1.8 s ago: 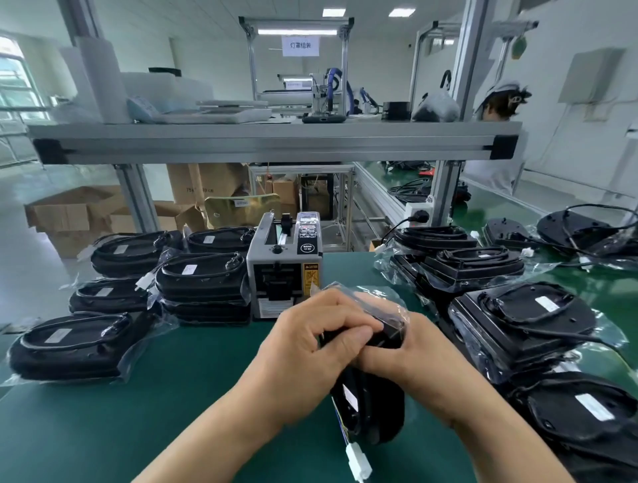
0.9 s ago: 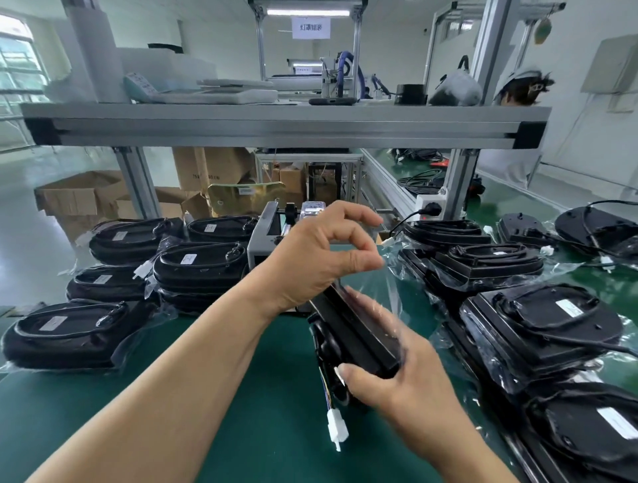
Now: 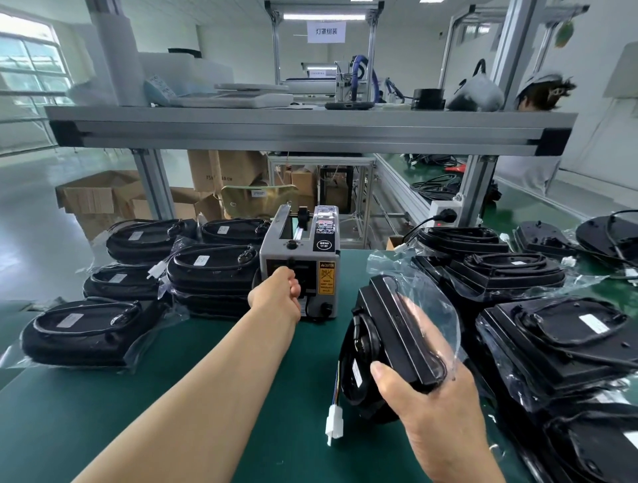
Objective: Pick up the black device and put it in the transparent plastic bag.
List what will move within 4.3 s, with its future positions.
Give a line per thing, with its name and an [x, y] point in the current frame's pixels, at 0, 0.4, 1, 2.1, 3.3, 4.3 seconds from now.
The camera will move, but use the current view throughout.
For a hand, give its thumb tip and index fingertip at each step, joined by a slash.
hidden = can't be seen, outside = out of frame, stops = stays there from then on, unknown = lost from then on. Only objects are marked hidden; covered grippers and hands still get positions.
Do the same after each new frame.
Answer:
black lamp unit in clear plastic wrap: [391, 349] [391, 353] [387, 349] [384, 353] [354, 365] [356, 358]
left hand: [292, 275]/[285, 275] [339, 302]/[338, 321] [382, 324]/[380, 333] [383, 309]/[357, 302] [362, 392]/[374, 339] [307, 308]/[310, 303]
right hand: [369, 383]/[383, 307] [370, 393]/[383, 312] [365, 385]/[377, 307] [361, 399]/[377, 309] [346, 428]/[386, 338] [372, 379]/[389, 365]

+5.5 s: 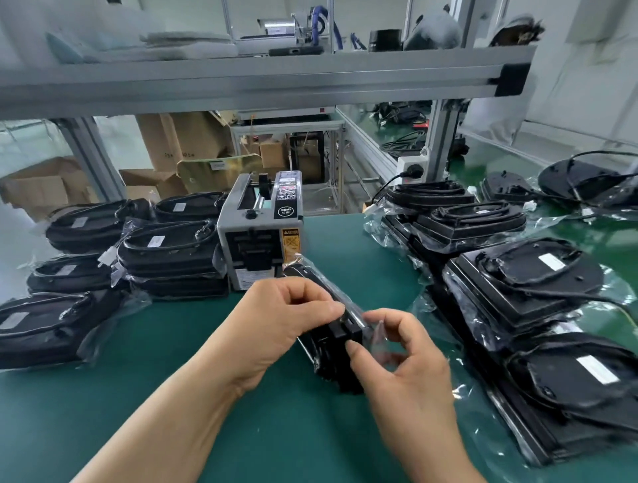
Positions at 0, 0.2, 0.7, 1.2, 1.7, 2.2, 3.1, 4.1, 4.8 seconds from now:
left hand: [348, 309]/[337, 317] [349, 317]/[343, 326] [344, 317]/[331, 330] [342, 315]/[336, 329] [346, 314]/[337, 328] [345, 312]/[326, 296] [355, 333]/[327, 314] [260, 245]/[261, 244] [307, 266]/[307, 274]
right hand: [342, 347]/[361, 320] [341, 350]/[358, 325] [338, 350]/[358, 323] [340, 349]/[358, 323] [341, 350]/[357, 332] [342, 349]/[358, 332] [292, 276]/[316, 278] [307, 269]/[318, 281] [305, 285]/[323, 276]

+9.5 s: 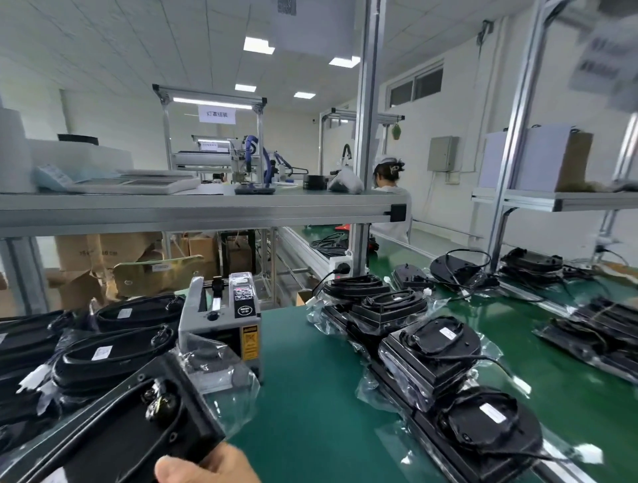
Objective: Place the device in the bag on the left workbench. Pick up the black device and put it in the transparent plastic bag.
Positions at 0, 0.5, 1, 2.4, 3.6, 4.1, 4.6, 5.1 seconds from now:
black lamp unit in clear plastic wrap with loose cable: [483, 430] [483, 430] [483, 430] [483, 430] [478, 452] [316, 434] [272, 437] [275, 429]

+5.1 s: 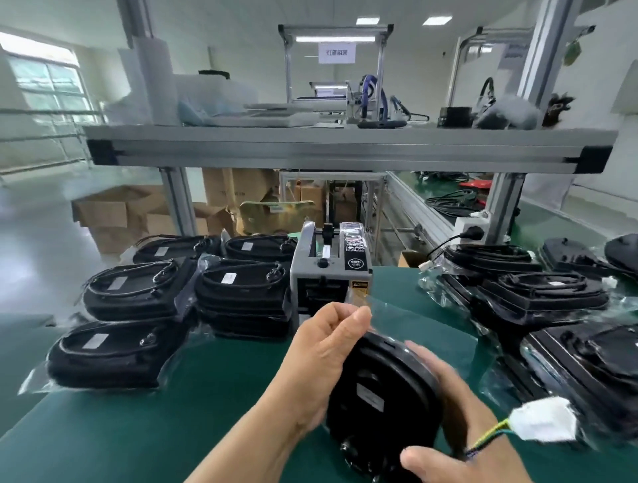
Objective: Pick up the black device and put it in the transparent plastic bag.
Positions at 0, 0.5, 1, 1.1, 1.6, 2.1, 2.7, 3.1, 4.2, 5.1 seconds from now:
black lamp unit in clear plastic wrap with loose cable: [384, 408] [391, 402] [427, 392] [429, 392] [432, 395] [437, 402] [425, 416] [427, 422] stops
left hand: [375, 311]/[370, 326] [383, 313]/[378, 314] [307, 301]/[315, 307] [313, 301]/[319, 306] [321, 294]/[316, 296] [314, 306]/[308, 309] [407, 352]/[401, 362] [407, 348]/[404, 358] [409, 347]/[399, 356] [409, 353]/[396, 349]
right hand: [387, 453]/[367, 398] [388, 429]/[382, 344] [408, 405]/[431, 338] [404, 405]/[431, 337] [405, 404]/[435, 337] [430, 409]/[432, 333] [383, 430]/[402, 346] [388, 431]/[402, 346] [393, 436]/[401, 345] [395, 442]/[399, 344]

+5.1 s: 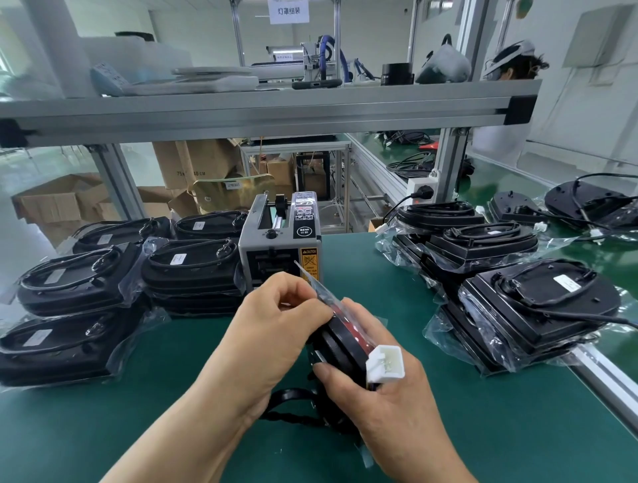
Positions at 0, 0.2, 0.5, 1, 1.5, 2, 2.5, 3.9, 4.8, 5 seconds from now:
black lamp unit in clear plastic wrap with loose cable: [341, 367] [340, 367] [339, 364] [327, 351] [356, 353] [356, 350] [359, 352] [362, 345] [370, 351] [371, 351]
left hand: [337, 308]/[327, 306] [327, 300]/[320, 307] [332, 300]/[310, 292] [343, 355]/[318, 346] [382, 429]/[348, 414] [387, 436]/[358, 403] [395, 427]/[349, 404] [338, 299]/[331, 305] [382, 331]/[371, 335] [383, 331]/[374, 339]
right hand: [323, 388]/[334, 302] [317, 384]/[333, 301] [317, 383]/[335, 301] [368, 476]/[346, 344] [375, 363]/[388, 317] [349, 378]/[388, 320] [400, 334]/[398, 357] [377, 350]/[386, 342] [376, 351]/[395, 355] [377, 351]/[396, 354]

